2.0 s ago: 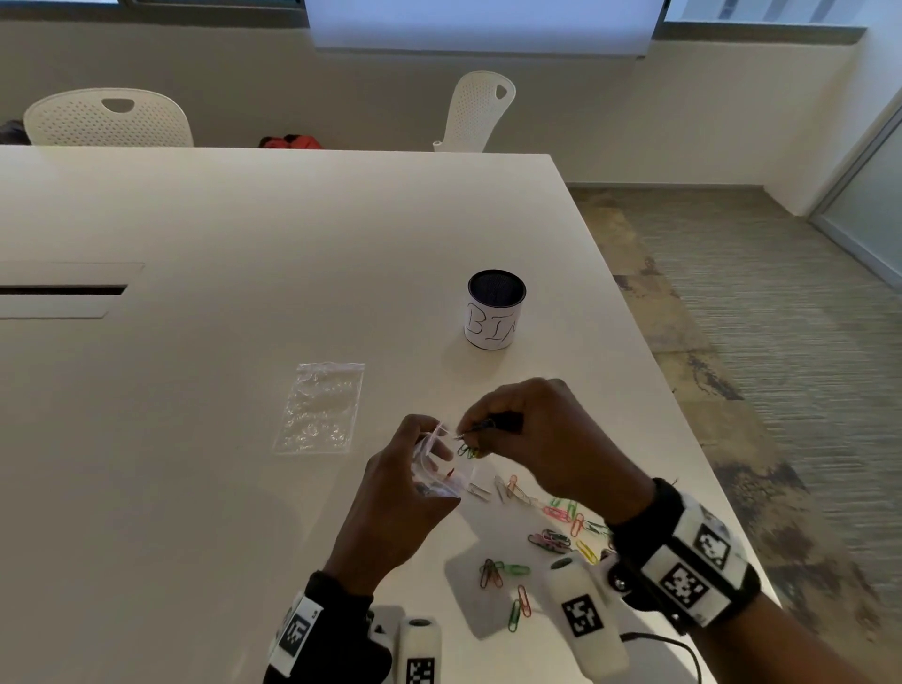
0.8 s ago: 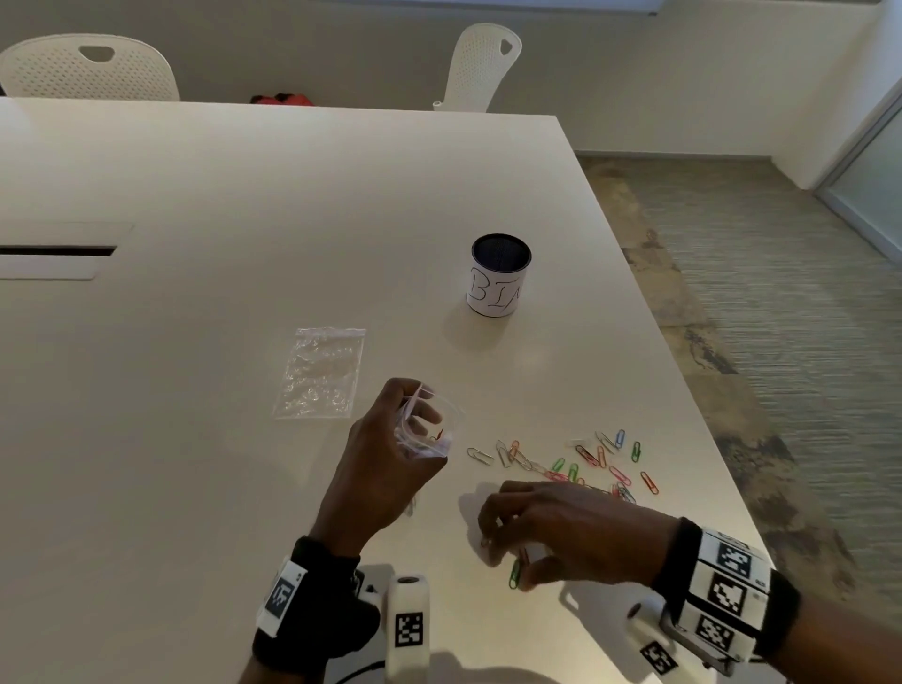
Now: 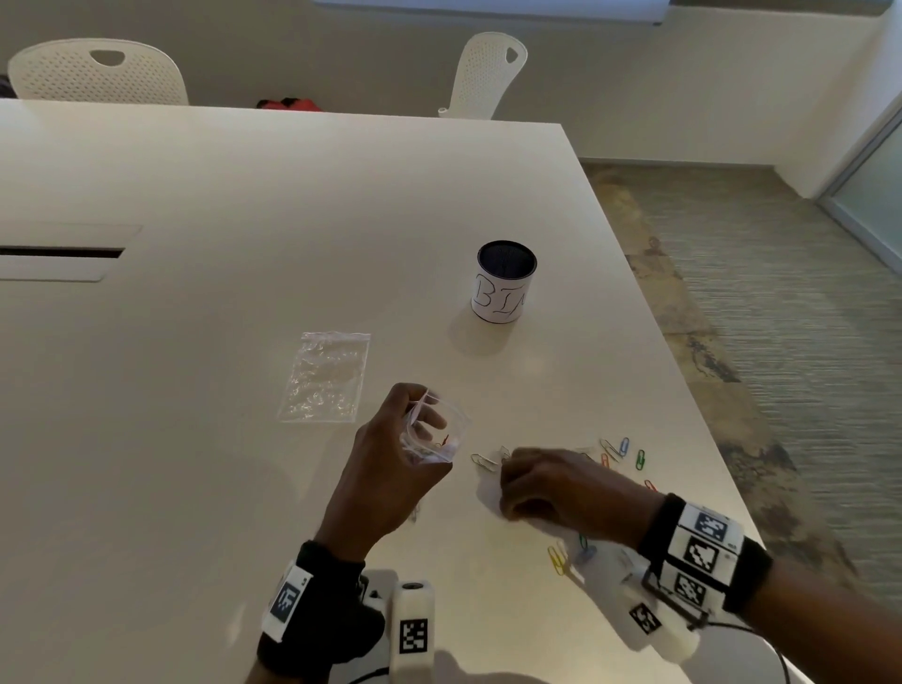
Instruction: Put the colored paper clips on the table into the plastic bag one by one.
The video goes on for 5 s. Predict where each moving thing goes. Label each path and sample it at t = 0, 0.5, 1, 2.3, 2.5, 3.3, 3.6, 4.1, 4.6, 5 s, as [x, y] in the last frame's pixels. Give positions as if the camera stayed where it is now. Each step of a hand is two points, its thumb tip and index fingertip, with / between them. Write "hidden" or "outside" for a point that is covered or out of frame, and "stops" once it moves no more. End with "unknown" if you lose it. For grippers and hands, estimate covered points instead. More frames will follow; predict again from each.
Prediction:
clear zip bag with paper clips: [434, 432] [438, 431] [438, 430] [448, 434] [445, 439] [471, 436] [484, 437] [486, 437] [482, 438] [476, 437]
bunch of colored paper clips: [566, 499] [560, 506] [572, 515] [644, 493] [644, 493] [644, 493] [644, 493] [591, 496] [581, 498] [581, 498]
left hand: [454, 453]/[438, 406] [455, 455]/[441, 405] [454, 453]/[442, 403] [467, 455]/[453, 408] [469, 457]/[457, 408] [488, 460]/[483, 411] [502, 462]/[497, 413] [503, 461]/[497, 412] [507, 463]/[494, 411] [502, 462]/[486, 408]
right hand: [518, 512]/[510, 513] [504, 484]/[484, 467] [518, 494]/[504, 467] [498, 414]/[498, 402] [455, 423]/[448, 413] [624, 474]/[627, 435] [617, 536]/[622, 455] [586, 472]/[579, 462] [547, 437]/[546, 428] [503, 429]/[492, 409]

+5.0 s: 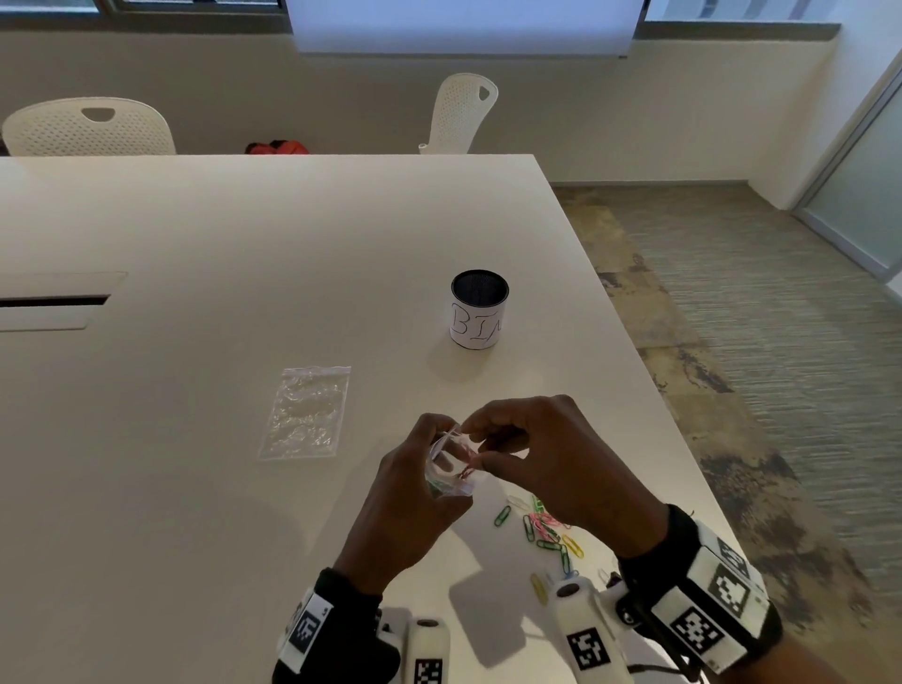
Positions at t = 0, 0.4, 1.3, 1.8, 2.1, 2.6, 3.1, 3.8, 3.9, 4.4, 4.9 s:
bunch of colored paper clips: [544, 529] [544, 529] [527, 515] [533, 505] [531, 503] [528, 520] [528, 520] [522, 506] [521, 504] [518, 498] [541, 527]
right hand: [472, 457]/[461, 437] [543, 470]/[540, 433] [523, 495]/[517, 486] [538, 477]/[533, 468] [520, 447]/[518, 432] [466, 450]/[459, 440] [513, 444]/[519, 428] [501, 494]/[497, 486] [511, 485]/[503, 488] [514, 502]/[501, 492] [533, 477]/[532, 473]

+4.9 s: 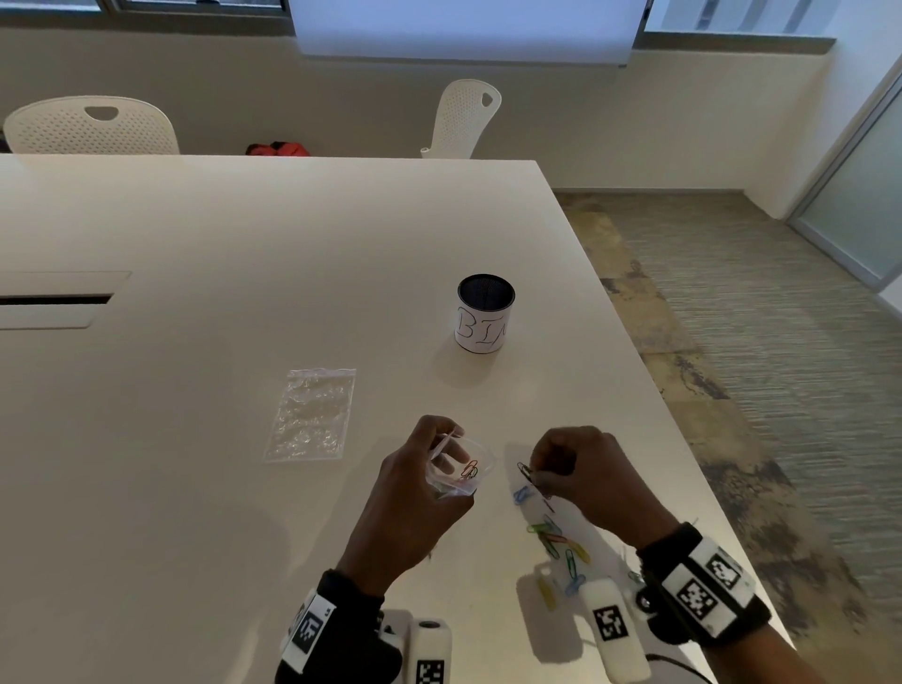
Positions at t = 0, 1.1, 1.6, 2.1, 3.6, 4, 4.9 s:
bunch of colored paper clips: [551, 533] [551, 533] [549, 544] [565, 551] [562, 538] [562, 538] [550, 526]
right hand: [540, 481]/[540, 477] [530, 448]/[525, 442] [533, 517]/[509, 498] [545, 549]/[525, 532] [517, 447]/[511, 436] [664, 603]/[665, 539] [539, 556]/[551, 516]

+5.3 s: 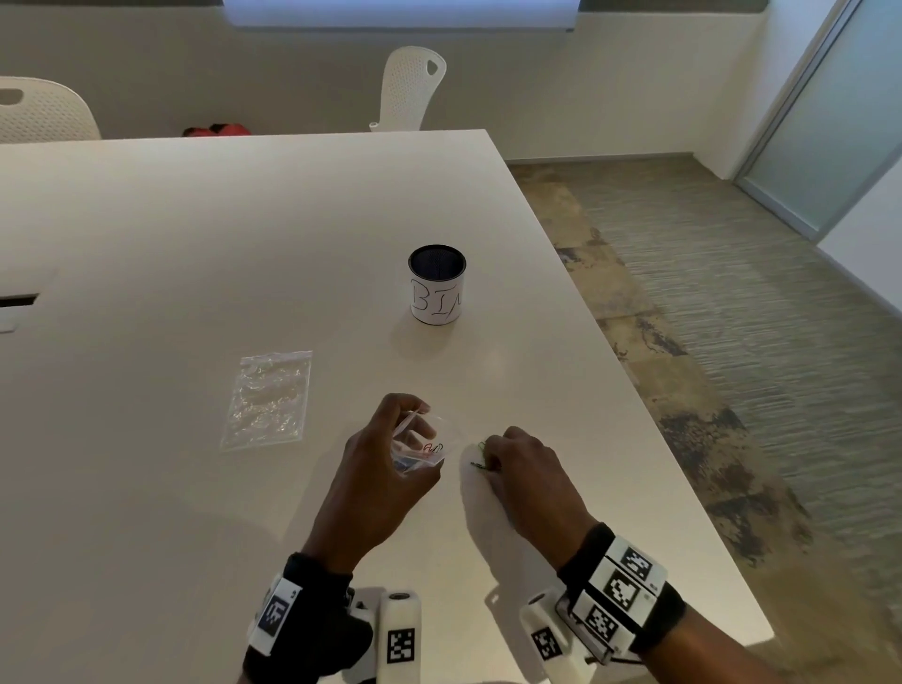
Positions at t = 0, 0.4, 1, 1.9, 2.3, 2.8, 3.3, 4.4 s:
bunch of colored paper clips: [481, 463] [484, 458] [426, 439] [412, 453] [414, 450] [412, 452] [413, 454] [404, 452]
right hand: [495, 468]/[492, 474] [502, 448]/[499, 437] [422, 421]/[415, 418] [460, 476]/[475, 434] [468, 453]/[462, 451] [485, 423]/[485, 415] [435, 419]/[423, 414] [473, 479]/[450, 437]

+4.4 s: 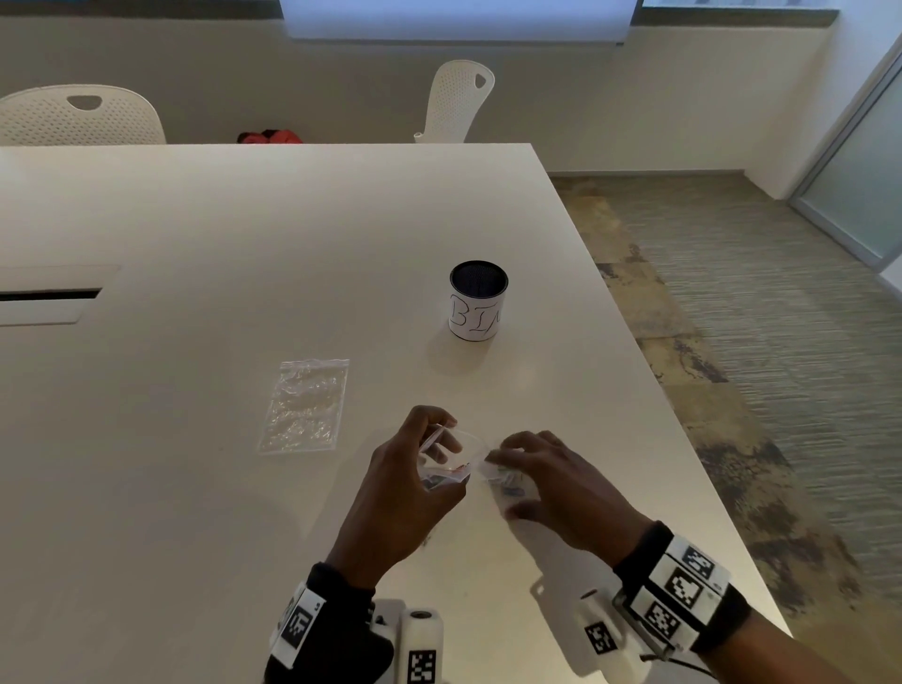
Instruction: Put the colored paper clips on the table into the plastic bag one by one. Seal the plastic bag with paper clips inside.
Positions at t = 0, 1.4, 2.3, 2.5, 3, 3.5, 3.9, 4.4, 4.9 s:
clear zip bag with paper clips: [445, 458] [448, 462] [448, 462] [447, 462] [452, 461] [447, 465] [446, 467] [435, 465] [428, 483]
bunch of colored paper clips: [441, 477] [444, 480] [444, 479] [444, 479] [446, 478] [442, 482] [443, 483] [431, 481] [428, 498]
left hand: [465, 478]/[454, 427] [466, 483]/[456, 431] [468, 480]/[454, 430] [469, 480]/[455, 430] [474, 481]/[460, 429] [466, 483]/[455, 433] [471, 482]/[452, 434] [471, 477]/[443, 425] [413, 438]/[442, 425]
right hand: [506, 506]/[484, 460] [509, 440]/[511, 435] [532, 500]/[517, 495] [528, 492]/[527, 496] [528, 495]/[521, 487] [540, 452]/[543, 450] [467, 445]/[457, 438] [438, 480]/[442, 459] [452, 458]/[454, 464]

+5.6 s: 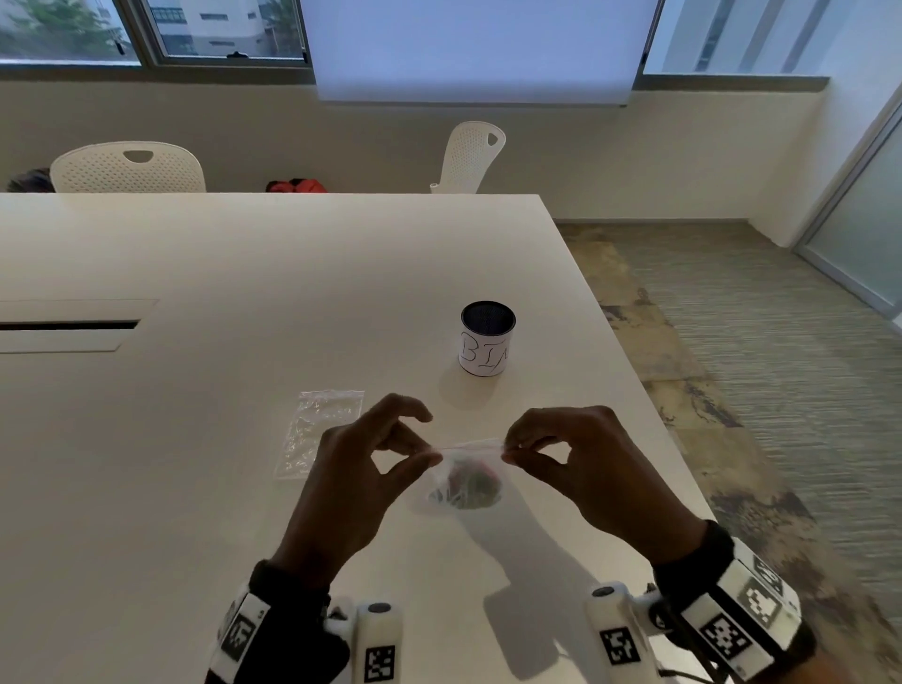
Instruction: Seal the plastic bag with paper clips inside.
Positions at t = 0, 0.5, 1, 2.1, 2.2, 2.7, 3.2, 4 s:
clear zip bag with paper clips: [469, 477] [480, 474] [473, 523] [472, 526] [472, 525] [470, 523] [455, 468] [414, 433]
bunch of colored paper clips: [469, 487] [477, 481] [472, 550] [471, 546] [471, 546] [469, 545] [452, 476] [414, 452]
left hand: [440, 467]/[433, 439] [443, 477]/[450, 461] [453, 480]/[452, 466] [473, 473]/[472, 472] [476, 474]/[476, 475] [461, 479]/[448, 481] [429, 454]/[433, 448] [386, 388]/[387, 388]
right hand: [509, 465]/[510, 458] [522, 473]/[514, 453] [508, 473]/[507, 462] [488, 476]/[488, 476] [486, 474]/[487, 476] [501, 469]/[506, 474] [495, 453]/[503, 454] [439, 388]/[441, 382]

